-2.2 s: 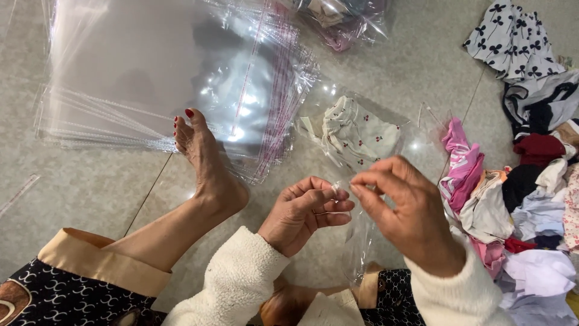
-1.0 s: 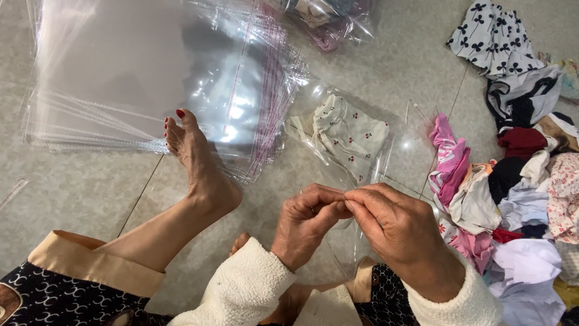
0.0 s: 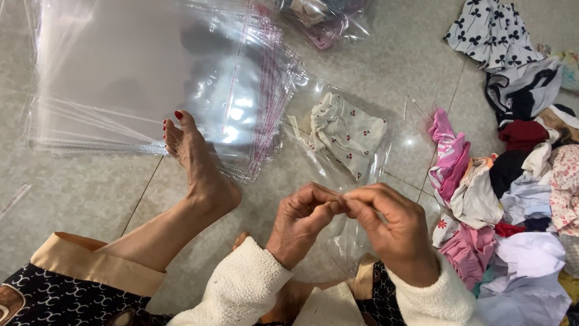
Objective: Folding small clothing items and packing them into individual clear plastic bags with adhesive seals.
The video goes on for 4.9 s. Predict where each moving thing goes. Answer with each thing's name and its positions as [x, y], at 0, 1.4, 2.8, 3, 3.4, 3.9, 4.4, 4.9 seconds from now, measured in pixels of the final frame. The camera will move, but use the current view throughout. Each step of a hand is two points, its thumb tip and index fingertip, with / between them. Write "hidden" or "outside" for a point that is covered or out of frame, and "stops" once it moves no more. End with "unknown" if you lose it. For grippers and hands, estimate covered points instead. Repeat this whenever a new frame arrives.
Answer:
clear plastic bag with cream cherry-print garment: [346, 151] [351, 156] [441, 269] [441, 293] outside [417, 275] [427, 275] [463, 286]
left hand: [337, 207]/[341, 208] [318, 207]/[319, 210] [309, 196]/[316, 194] [336, 190]/[343, 185] [442, 242]/[434, 231] [417, 202]/[417, 208] [428, 212]/[430, 216] [459, 225]/[457, 233]
right hand: [352, 202]/[347, 199] [359, 226]/[363, 217] outside outside [454, 270]/[454, 235] [472, 208]/[454, 231] [489, 247]/[482, 275] [485, 226]/[479, 250]

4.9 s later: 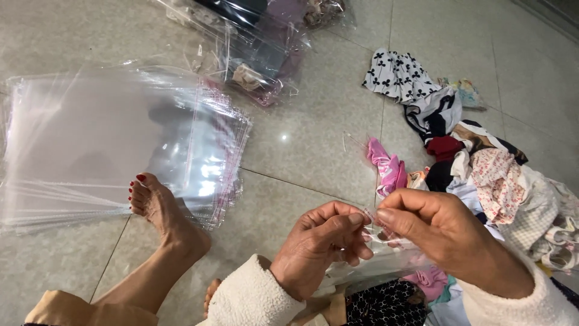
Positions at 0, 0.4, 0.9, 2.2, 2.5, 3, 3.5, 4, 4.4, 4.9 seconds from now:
clear plastic bag with cream cherry-print garment: [375, 264] [379, 276] [377, 277] [370, 277] [364, 279] [361, 284] [357, 283] [346, 275] [326, 256] [425, 170]
left hand: [360, 217]/[362, 223] [375, 223]/[381, 226] [383, 232]/[392, 226] [363, 221]/[369, 221] [364, 225]/[368, 225] [374, 233]/[369, 238] [364, 226]/[366, 231] [357, 227]/[359, 230] [294, 182]/[289, 184] [365, 269]/[359, 272]
right hand: [381, 214]/[384, 235] [404, 228]/[404, 212] [395, 228]/[394, 218] [396, 228]/[378, 213] [401, 232]/[377, 237] [380, 243]/[395, 261] [386, 234]/[376, 247] [363, 235]/[385, 236] [415, 205]/[408, 208] [459, 40]/[436, 46]

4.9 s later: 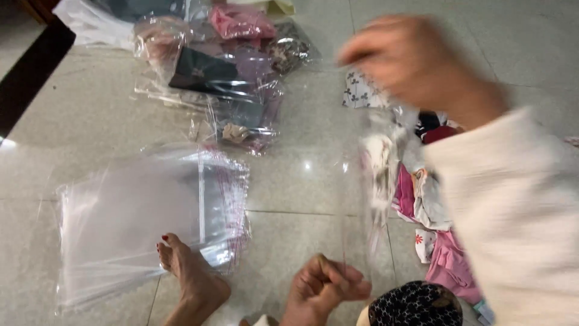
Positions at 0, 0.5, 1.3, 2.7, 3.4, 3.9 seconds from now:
clear plastic bag with cream cherry-print garment: [366, 177] [316, 192] [297, 212] [304, 226] [303, 222] [281, 218]
left hand: [349, 281]/[342, 285] [238, 255]/[231, 248] [237, 238]/[246, 216] [263, 225]/[256, 226] [286, 216]/[291, 199] [249, 224]/[250, 203]
right hand: [352, 65]/[338, 75] [314, 219]/[310, 216] [349, 270]/[344, 269] [356, 241]/[360, 246] [324, 211]/[326, 194] [319, 232]/[316, 233]

